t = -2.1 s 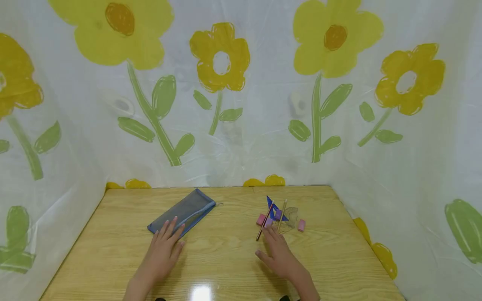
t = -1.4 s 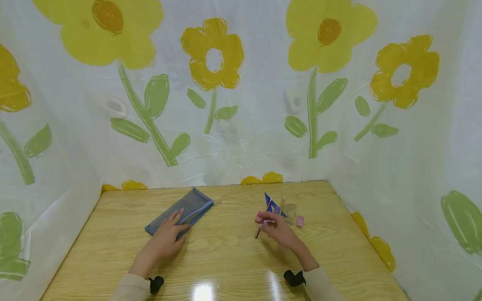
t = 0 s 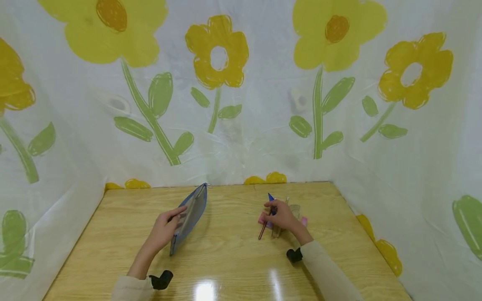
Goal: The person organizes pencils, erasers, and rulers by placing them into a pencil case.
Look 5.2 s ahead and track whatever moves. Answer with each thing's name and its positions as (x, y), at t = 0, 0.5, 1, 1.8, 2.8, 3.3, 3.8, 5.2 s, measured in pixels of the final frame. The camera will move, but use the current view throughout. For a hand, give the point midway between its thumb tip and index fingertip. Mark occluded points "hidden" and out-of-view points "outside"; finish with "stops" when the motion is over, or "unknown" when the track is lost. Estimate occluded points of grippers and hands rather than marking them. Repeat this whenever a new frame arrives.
blue mesh pencil case: (189, 217) (186, 221) (185, 221) (185, 222) (191, 224) (193, 225) stops
pink eraser: (262, 218) (262, 218) (261, 219) (260, 214) (253, 214) (247, 214) (237, 213) (212, 203)
left hand: (180, 211) (174, 215) (172, 216) (172, 218) (179, 220) (181, 220) stops
right hand: (262, 212) (259, 219) (260, 223) (259, 216) (250, 217) (244, 218) (234, 216) (209, 205)

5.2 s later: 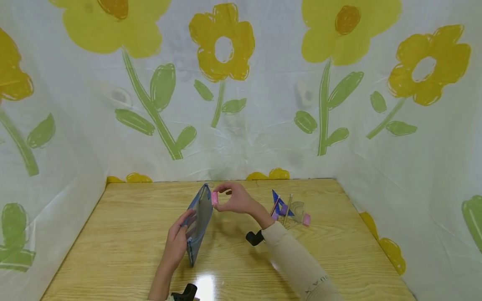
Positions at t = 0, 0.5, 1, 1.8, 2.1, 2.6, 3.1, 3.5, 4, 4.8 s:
pink eraser: (215, 199) (211, 198) (200, 216) stops
red pencil: (273, 211) (273, 211) (273, 211) (273, 211) (273, 211) (273, 211) (273, 211) (277, 220) (274, 216) (257, 220)
right hand: (212, 201) (209, 200) (209, 199) (222, 201) (230, 204) (248, 208) (268, 205) (275, 203) (269, 201) (252, 204)

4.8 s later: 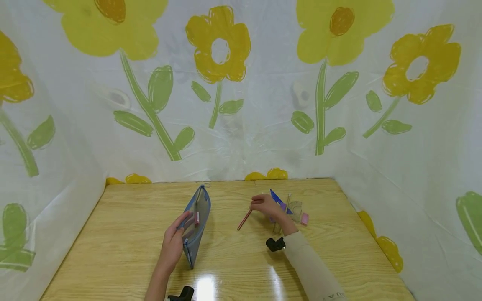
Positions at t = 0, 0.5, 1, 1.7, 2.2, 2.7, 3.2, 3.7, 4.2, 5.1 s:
red pencil: (248, 215) (246, 213) (247, 211) (253, 209) (258, 209) (260, 208) (260, 203) (258, 197) (245, 190) (206, 192)
right hand: (250, 204) (250, 202) (252, 204) (250, 206) (254, 206) (255, 205) (252, 200) (247, 193) (237, 188) (208, 193)

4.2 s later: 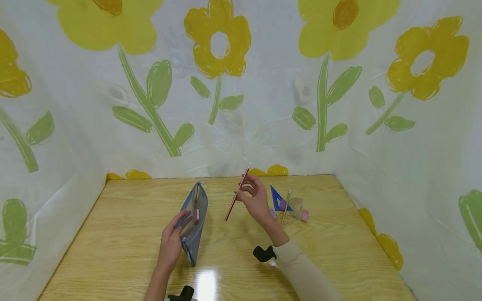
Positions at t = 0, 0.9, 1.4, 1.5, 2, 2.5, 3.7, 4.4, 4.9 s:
red pencil: (237, 193) (209, 196) (201, 206) (200, 206) (196, 209) (196, 209) (194, 213) (190, 217) (191, 218)
left hand: (179, 219) (180, 218) (182, 218) (182, 217) (180, 219) (181, 219) (176, 220) (169, 223) (171, 222)
right hand: (236, 185) (207, 190) (198, 203) (196, 204) (192, 207) (191, 209) (190, 203) (215, 198) (243, 203)

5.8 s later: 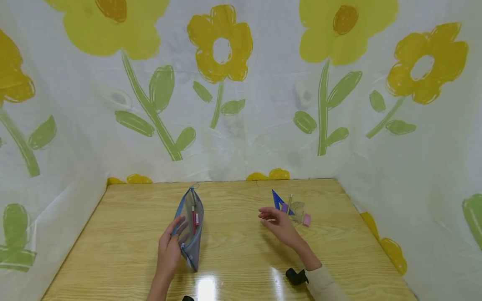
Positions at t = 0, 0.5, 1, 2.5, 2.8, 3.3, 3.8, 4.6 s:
light purple eraser: (273, 219) (273, 219) (273, 219) (274, 217) (273, 218) (272, 217) (265, 216) (244, 214)
right hand: (259, 216) (270, 215) (272, 215) (272, 220) (271, 221) (270, 220) (263, 219) (242, 217)

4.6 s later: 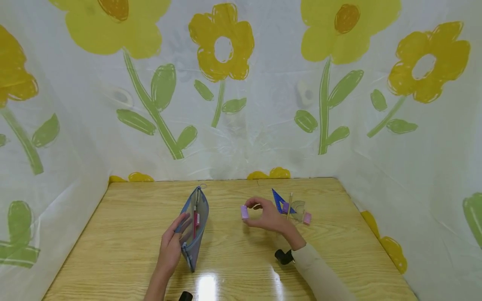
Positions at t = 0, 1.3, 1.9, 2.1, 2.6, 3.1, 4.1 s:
light purple eraser: (245, 212) (204, 195) (202, 193) (203, 194) (203, 196) (202, 210) (199, 210)
right hand: (243, 216) (203, 198) (200, 195) (201, 195) (201, 198) (202, 198) (226, 200)

